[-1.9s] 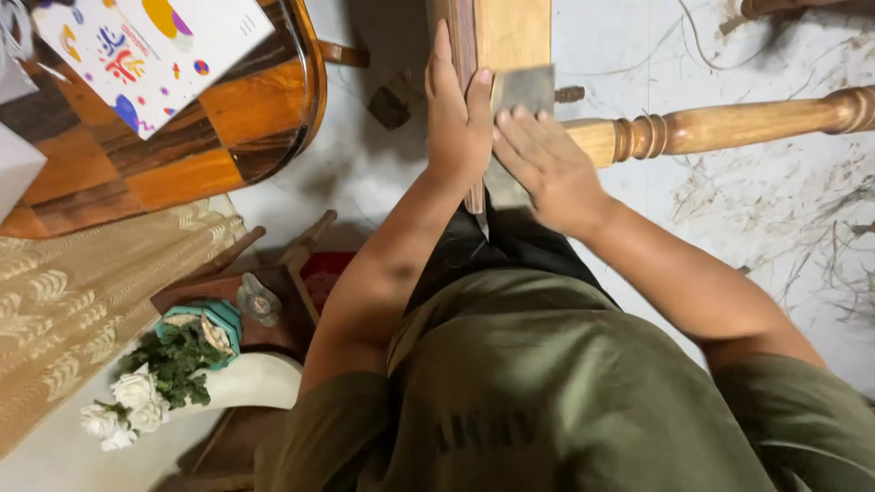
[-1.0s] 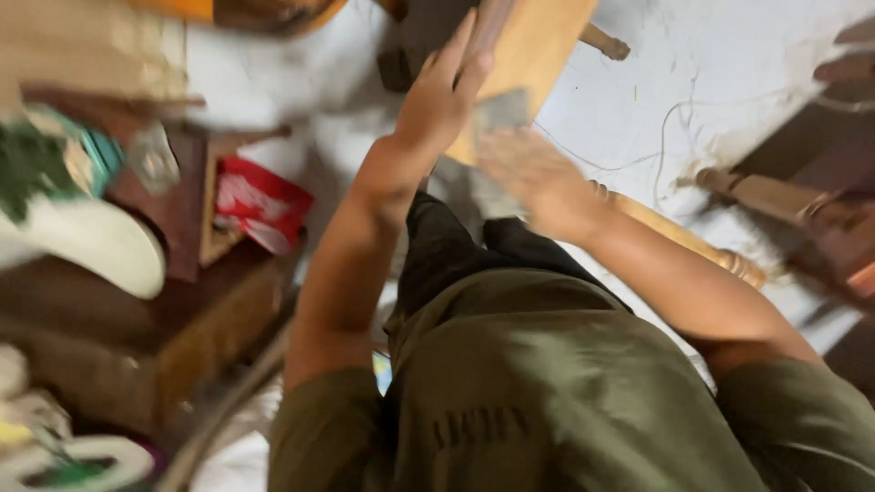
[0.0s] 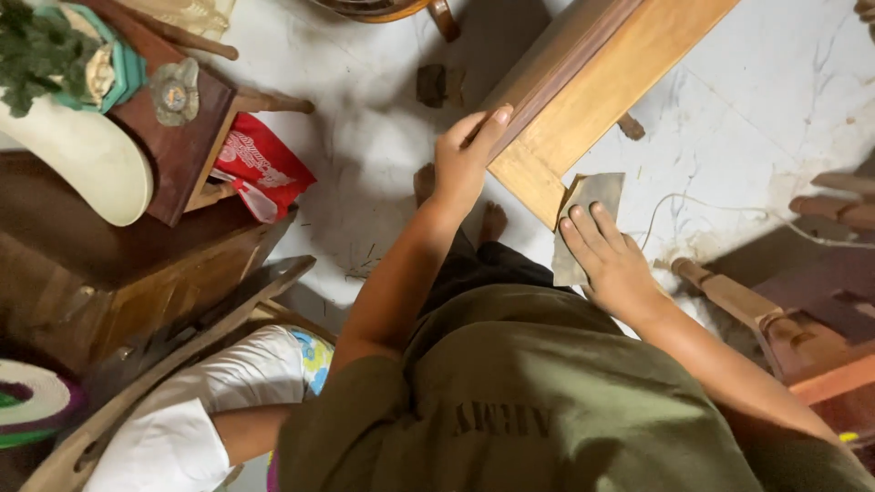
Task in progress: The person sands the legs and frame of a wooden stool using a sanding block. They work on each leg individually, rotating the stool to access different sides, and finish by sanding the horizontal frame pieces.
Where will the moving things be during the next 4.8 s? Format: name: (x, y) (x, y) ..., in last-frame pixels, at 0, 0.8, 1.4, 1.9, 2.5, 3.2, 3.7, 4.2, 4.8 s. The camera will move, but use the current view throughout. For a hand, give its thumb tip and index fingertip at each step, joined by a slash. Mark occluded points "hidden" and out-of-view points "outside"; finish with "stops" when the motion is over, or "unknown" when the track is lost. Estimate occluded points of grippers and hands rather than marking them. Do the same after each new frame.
folded gray sandpaper: (591, 208) (517, 162) (541, 237) (542, 238) (567, 162) (546, 5) (551, 8) (565, 33) (574, 105)
wooden stool with turned legs: (574, 116) (536, 37) (516, 37) (509, 36) outside outside outside outside outside
left hand: (515, 111)/(507, 108) (467, 51)/(457, 36) (469, 71)/(469, 15) (472, 71)/(479, 6) outside outside outside outside outside
right hand: (588, 273)/(565, 226) (518, 234)/(490, 168) (516, 263)/(550, 211) (526, 261)/(551, 208) (568, 182)/(585, 132) (506, 86)/(515, 9) (542, 48)/outside (539, 102)/(545, 33) (527, 159)/(555, 91)

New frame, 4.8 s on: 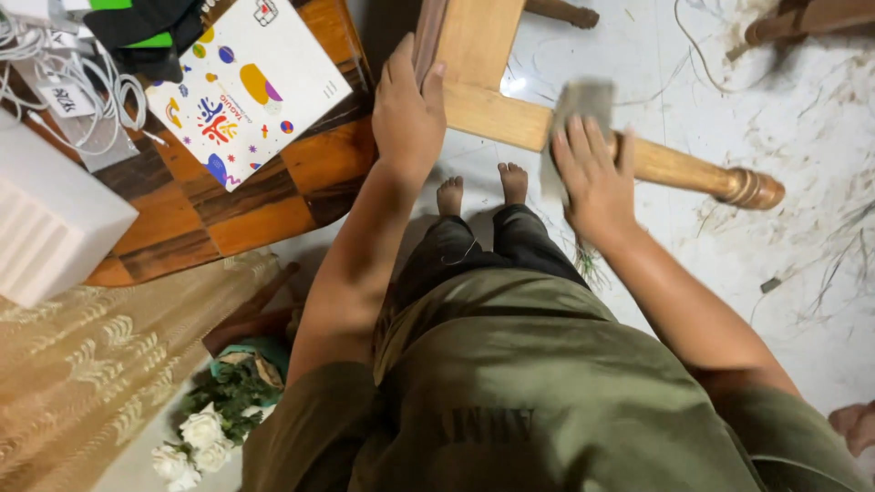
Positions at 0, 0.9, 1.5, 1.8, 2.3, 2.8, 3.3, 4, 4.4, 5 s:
folded gray sandpaper: (580, 120) (561, 261) (564, 217) (603, 188) (584, 132) (578, 109) (567, 118) (559, 134) (554, 168) (586, 117)
wooden stool with turned legs: (485, 75) (504, 86) stops
left hand: (437, 67)/(407, 38) (549, 260)/(568, 236) (562, 226)/(566, 177) (554, 196)/(571, 128) (566, 200)/(573, 79) (531, 144)/(545, 87) (579, 149)/(543, 147) (542, 169)/(529, 168) (534, 175)/(527, 172) (560, 166)/(538, 170)
right hand: (582, 182)/(560, 133) (589, 239)/(569, 232) (564, 218)/(574, 202) (584, 204)/(643, 182) (593, 137)/(619, 92) (600, 118)/outside (582, 110)/(586, 96) (560, 104)/(562, 105) (556, 133)/(557, 157) (622, 109)/(635, 39)

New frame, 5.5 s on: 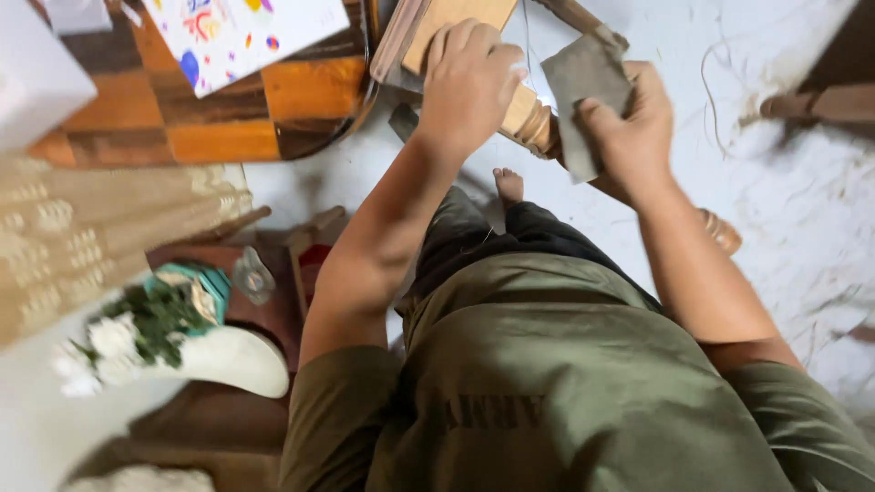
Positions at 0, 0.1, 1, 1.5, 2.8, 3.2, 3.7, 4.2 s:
folded gray sandpaper: (585, 98) (566, 96) (546, 91) (554, 49) (555, 101) (543, 164) (558, 120) (610, 124)
wooden stool with turned legs: (472, 21) (462, 9) outside outside outside outside outside outside
left hand: (521, 73)/(511, 68) (512, 84)/(513, 74) (518, 49)/(506, 65) (521, 53)/(507, 66) (527, 56)/(513, 64) (525, 55)/(511, 64) (522, 56)/(511, 65) (565, 105)/(567, 103)
right hand: (588, 105)/(608, 81) (568, 105)/(589, 81) (543, 112)/(559, 87) (555, 82)/(566, 45) (545, 130)/(569, 98) (538, 186)/(557, 151) (549, 145)/(575, 116) (601, 131)/(634, 119)

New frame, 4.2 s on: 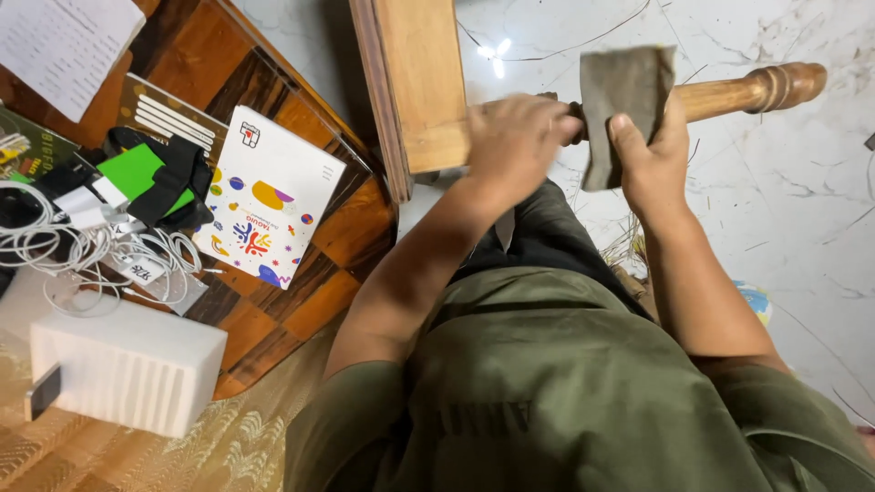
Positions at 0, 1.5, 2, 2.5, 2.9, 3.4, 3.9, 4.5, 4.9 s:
folded gray sandpaper: (623, 104) (600, 106) (585, 96) (585, 72) (582, 60) (613, 98) (609, 83) (605, 83) (594, 100)
wooden stool with turned legs: (431, 89) (435, 75) (431, 71) (432, 77) stops
left hand: (572, 120)/(567, 106) (563, 151)/(555, 125) (562, 141)/(549, 128) (560, 105)/(543, 119) (544, 95)/(545, 81) (539, 107)/(549, 91) (551, 104)/(557, 98) (551, 104)/(558, 96) (549, 111)/(549, 90)
right hand: (620, 118)/(641, 82) (595, 146)/(608, 93) (587, 134)/(598, 71) (597, 123)/(597, 61) (597, 109)/(587, 45) (615, 139)/(620, 78) (603, 117)/(624, 64) (601, 107)/(622, 78) (604, 122)/(610, 105)

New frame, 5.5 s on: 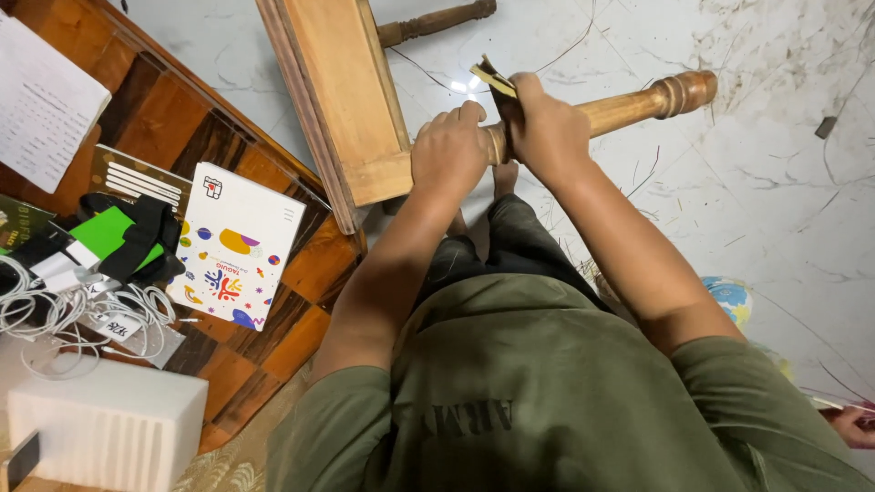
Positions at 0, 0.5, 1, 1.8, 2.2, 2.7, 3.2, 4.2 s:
folded gray sandpaper: (496, 87) (527, 101) (610, 78) (554, 91) (526, 100) (554, 112) (544, 126) (507, 139)
wooden stool with turned legs: (364, 123) (363, 125) (370, 124) (380, 132) (386, 153) (391, 161) (395, 168) (372, 157)
left hand: (470, 134)/(475, 122) (469, 134)/(473, 122) (455, 130)/(465, 112) (446, 120)/(460, 105) (443, 126)/(448, 102) (521, 142)/(513, 114) (534, 182)/(534, 186) (443, 162)/(443, 142)
right hand: (510, 104)/(517, 91) (543, 128)/(539, 98) (623, 83)/(632, 75) (566, 95)/(562, 66) (533, 126)/(517, 104) (557, 156)/(535, 120) (559, 149)/(551, 72) (511, 150)/(505, 129)

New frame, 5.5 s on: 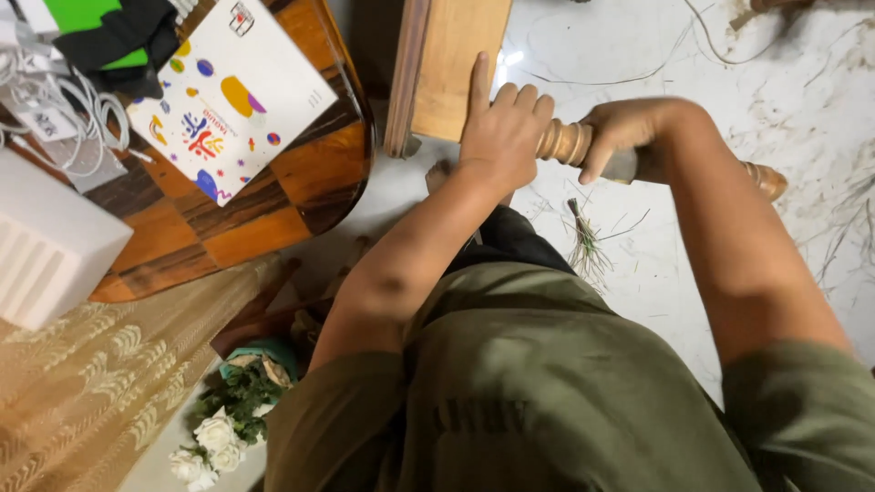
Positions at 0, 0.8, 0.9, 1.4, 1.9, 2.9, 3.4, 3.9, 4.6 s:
folded gray sandpaper: (618, 164) (584, 147) (582, 143) (609, 151) (643, 150) (699, 172) (743, 177) (698, 164) (687, 164)
wooden stool with turned legs: (454, 79) (458, 72) (459, 67) (465, 70) (478, 59) (502, 61) (512, 50) (513, 44) (524, 25)
left hand: (514, 136)/(536, 119) (517, 135)/(534, 121) (516, 136)/(533, 123) (520, 128)/(542, 116) (524, 119)/(543, 116) (528, 132)/(562, 105) (527, 136)/(566, 97) (594, 114)/(563, 103) (627, 165)/(566, 121)
right hand: (583, 185)/(579, 169) (593, 149)/(595, 137) (591, 135)/(595, 135) (607, 156)/(612, 134) (628, 192)/(624, 165) (670, 194)/(631, 168) (719, 200)/(683, 181) (690, 207)/(672, 174) (683, 189)/(675, 168)

